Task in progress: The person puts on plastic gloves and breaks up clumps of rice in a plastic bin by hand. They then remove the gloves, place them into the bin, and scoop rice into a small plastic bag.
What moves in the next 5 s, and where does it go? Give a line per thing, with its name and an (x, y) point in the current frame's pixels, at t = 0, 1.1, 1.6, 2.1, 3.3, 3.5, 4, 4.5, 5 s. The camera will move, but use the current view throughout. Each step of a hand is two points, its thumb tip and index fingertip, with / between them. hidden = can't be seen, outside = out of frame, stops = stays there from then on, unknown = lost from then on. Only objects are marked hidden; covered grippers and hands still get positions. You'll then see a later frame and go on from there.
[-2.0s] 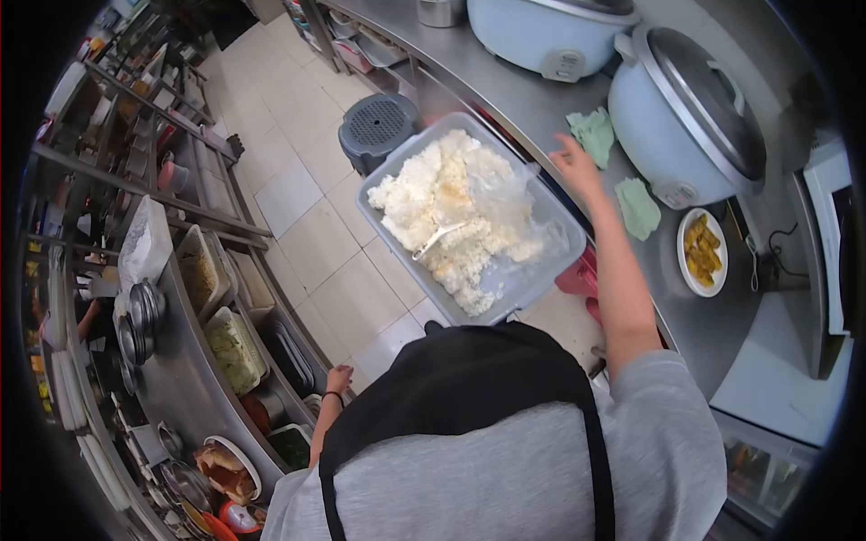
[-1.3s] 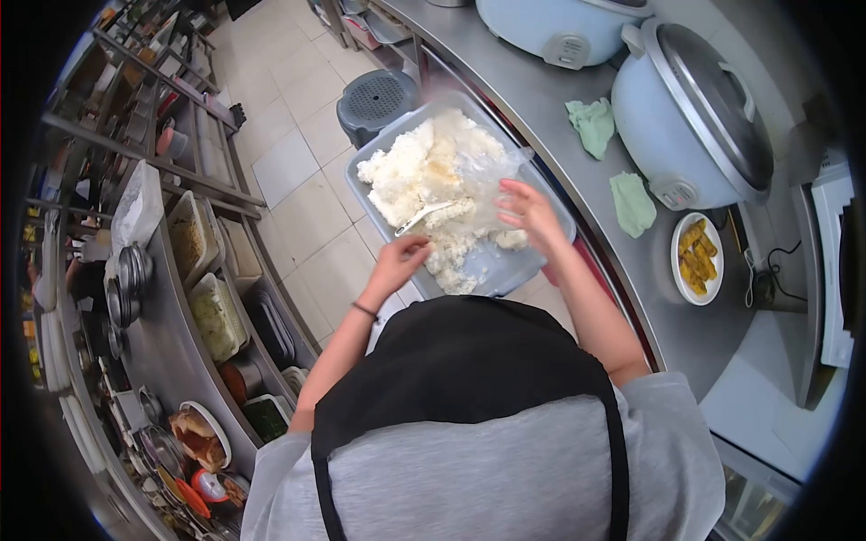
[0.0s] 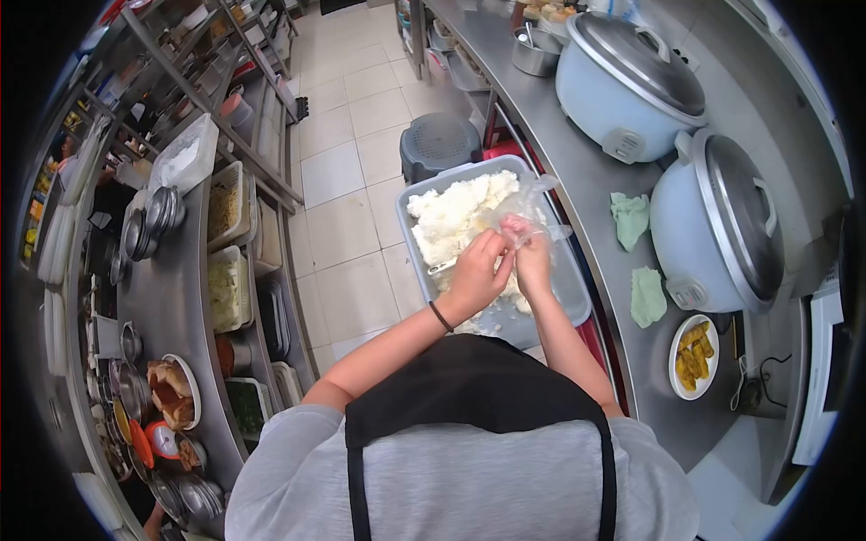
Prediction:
small clear plastic bag: (532, 237) (532, 237) (532, 237) (516, 240) (486, 247) (491, 251) (447, 209) hidden hidden
left hand: (508, 248)/(508, 243) (538, 301)/(539, 295) (455, 302)/(454, 299) (500, 267)/(493, 267) (468, 256)/(472, 251) (477, 268)/(483, 262) (429, 222)/(428, 215) (419, 221)/(417, 218) (425, 194)/(418, 179)
right hand: (509, 232)/(505, 216) (562, 224)/(559, 214) (553, 231)/(559, 233) (507, 254)/(510, 253) (496, 267)/(495, 254) (486, 267)/(482, 249) (496, 240)/(489, 228) (553, 265)/(548, 254) (536, 228)/(539, 217)

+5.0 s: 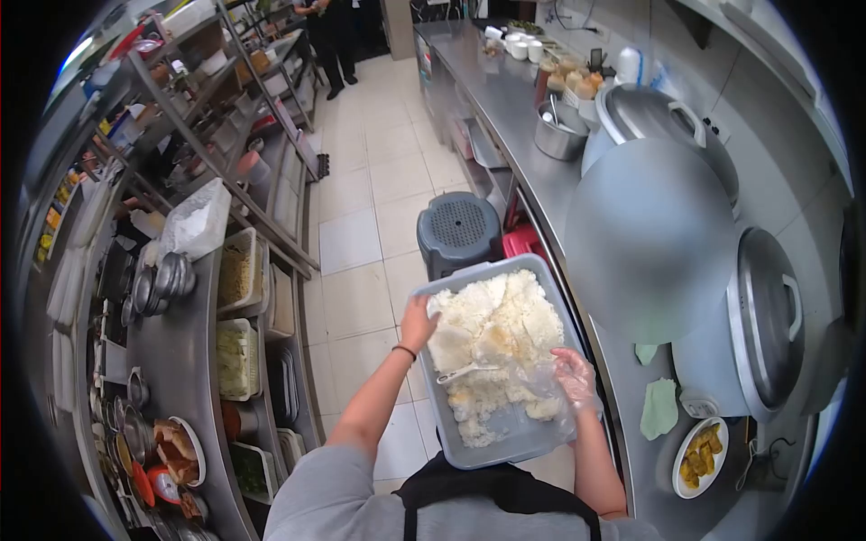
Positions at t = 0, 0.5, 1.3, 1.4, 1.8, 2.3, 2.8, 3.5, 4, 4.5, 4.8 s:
left hand: (436, 309)/(429, 292) (485, 414)/(495, 394) (505, 406)/(504, 398) (497, 402)/(497, 394) (491, 403)/(485, 393) (456, 368)/(485, 350) (423, 362)/(473, 342) (435, 370)/(490, 330) (435, 326)/(454, 311) (489, 400)/(467, 389) (500, 404)/(485, 396)
right hand: (548, 364)/(552, 352) (534, 392)/(539, 378) (563, 382)/(566, 371) (564, 386)/(567, 366) (553, 389)/(553, 383) (500, 423)/(500, 418) (474, 444)/(470, 441) (454, 450)/(452, 449) (475, 426)/(474, 422) (532, 413)/(546, 388) (490, 426)/(495, 401)

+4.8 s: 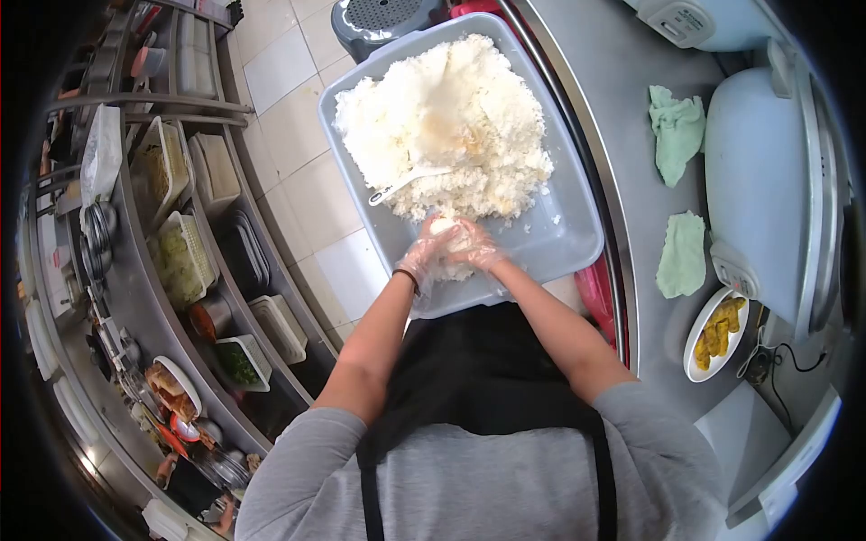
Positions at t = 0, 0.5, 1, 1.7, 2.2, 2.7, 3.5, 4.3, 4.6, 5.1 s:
left hand: (458, 226)/(441, 213) (458, 236)/(453, 210) (447, 222)/(444, 218) (445, 225)/(423, 211) (455, 224)/(462, 220) (454, 214)/(456, 204) (465, 222)/(463, 211) (468, 251)/(469, 243) (463, 251)/(467, 238) (456, 239)/(441, 214)
right hand: (448, 259)/(455, 220) (454, 255)/(451, 226) (484, 220)/(494, 191) (513, 217)/(515, 172) (453, 252)/(455, 211) (462, 226)/(471, 200) (497, 208)/(495, 185) (458, 262)/(465, 221) (463, 238)/(473, 216) (460, 221)/(471, 188)

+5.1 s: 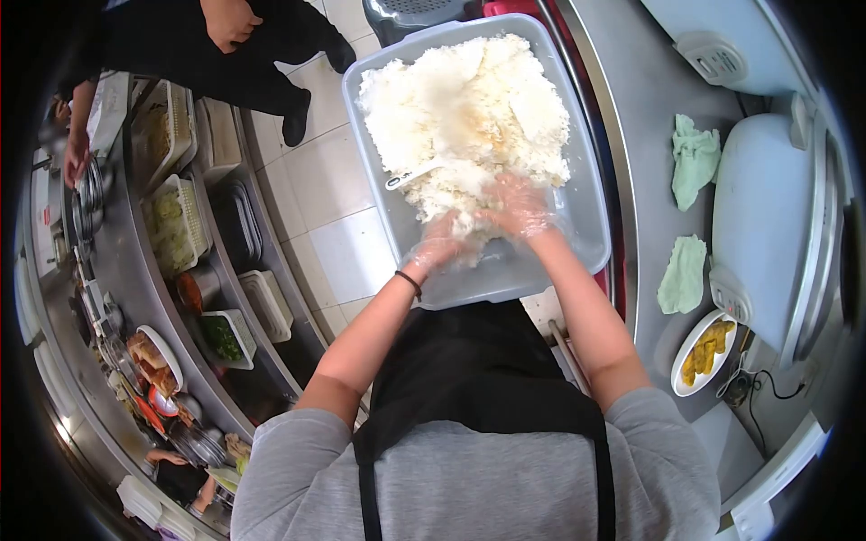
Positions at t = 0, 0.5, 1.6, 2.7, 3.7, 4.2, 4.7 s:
white plastic rice paddle: (424, 169) (424, 165) (466, 96) (452, 110) stops
left hand: (472, 234)/(459, 207) (409, 173)/(409, 170) (443, 120)/(433, 97) (502, 211)/(496, 179) (456, 175)/(435, 166) (440, 170)/(435, 172) (484, 193)/(491, 191)
right hand: (481, 217)/(494, 185) (451, 198)/(471, 177) (506, 199)/(510, 178) (495, 221)/(487, 174) (510, 168)/(525, 132) (499, 161)/(514, 136) (497, 219)/(501, 191)

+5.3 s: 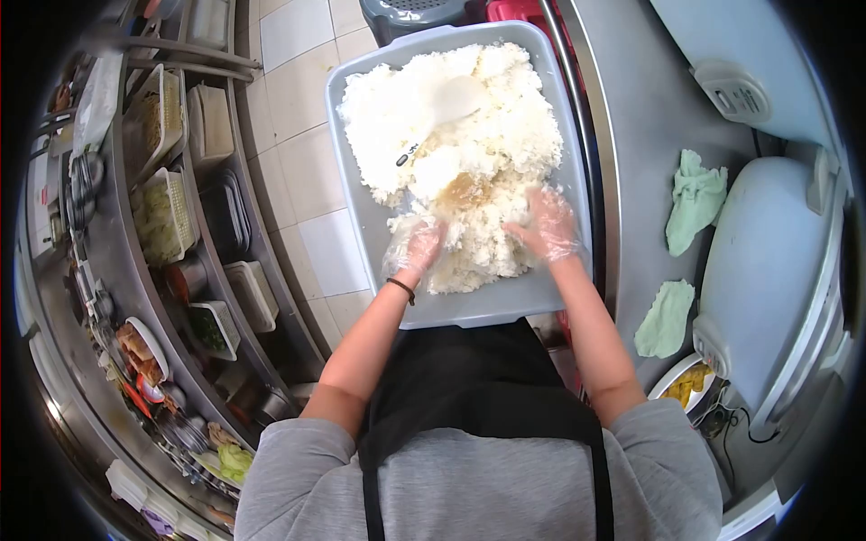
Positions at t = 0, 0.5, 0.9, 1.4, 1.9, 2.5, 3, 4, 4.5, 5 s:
left hand: (441, 229)/(445, 210) (478, 194)/(484, 199) (495, 216)/(502, 213) (475, 217)/(467, 205) (417, 177)/(424, 175) (488, 246)/(484, 203) (482, 202)/(476, 177) (489, 192)/(492, 169) (466, 176)/(448, 159) (460, 224)/(432, 207)
right hand: (506, 222)/(531, 192) (480, 210)/(497, 190) (491, 231)/(494, 195) (500, 196)/(509, 187) (440, 177)/(454, 161) (490, 245)/(496, 204) (494, 203)/(505, 169) (488, 203)/(493, 182) (490, 190)/(500, 183) (503, 236)/(525, 206)

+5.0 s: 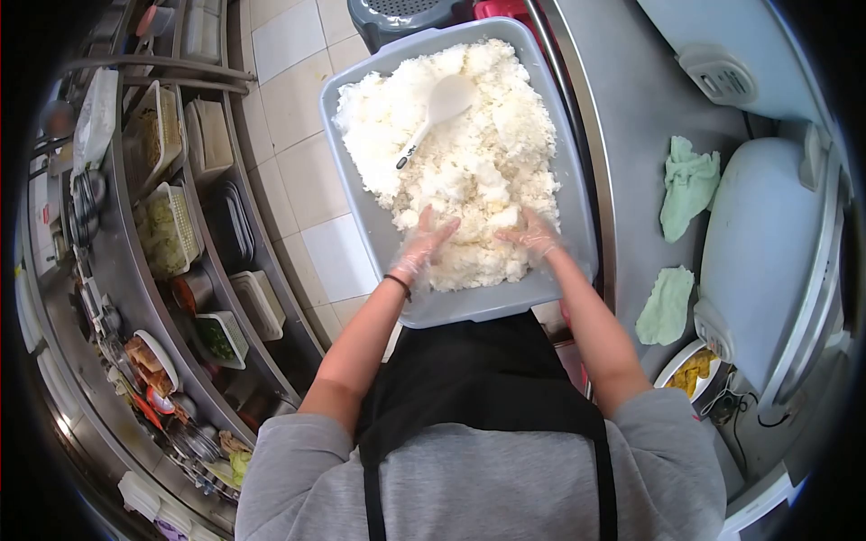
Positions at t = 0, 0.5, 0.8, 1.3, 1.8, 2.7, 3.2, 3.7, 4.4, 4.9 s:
left hand: (457, 221)/(430, 207) (464, 229)/(452, 198) (469, 238)/(461, 205) (436, 192)/(439, 202) (426, 208)/(412, 198) (441, 194)/(444, 186) (451, 190)/(443, 174) (455, 230)/(428, 198) (459, 208)/(448, 197) (436, 205)/(418, 201)
right hand: (501, 232)/(522, 201) (455, 266)/(445, 225) (462, 238)/(470, 193) (458, 224)/(461, 216) (454, 163)/(484, 140) (447, 218)/(452, 184) (498, 209)/(496, 188) (480, 248)/(468, 191) (479, 205)/(483, 183) (491, 221)/(515, 187)

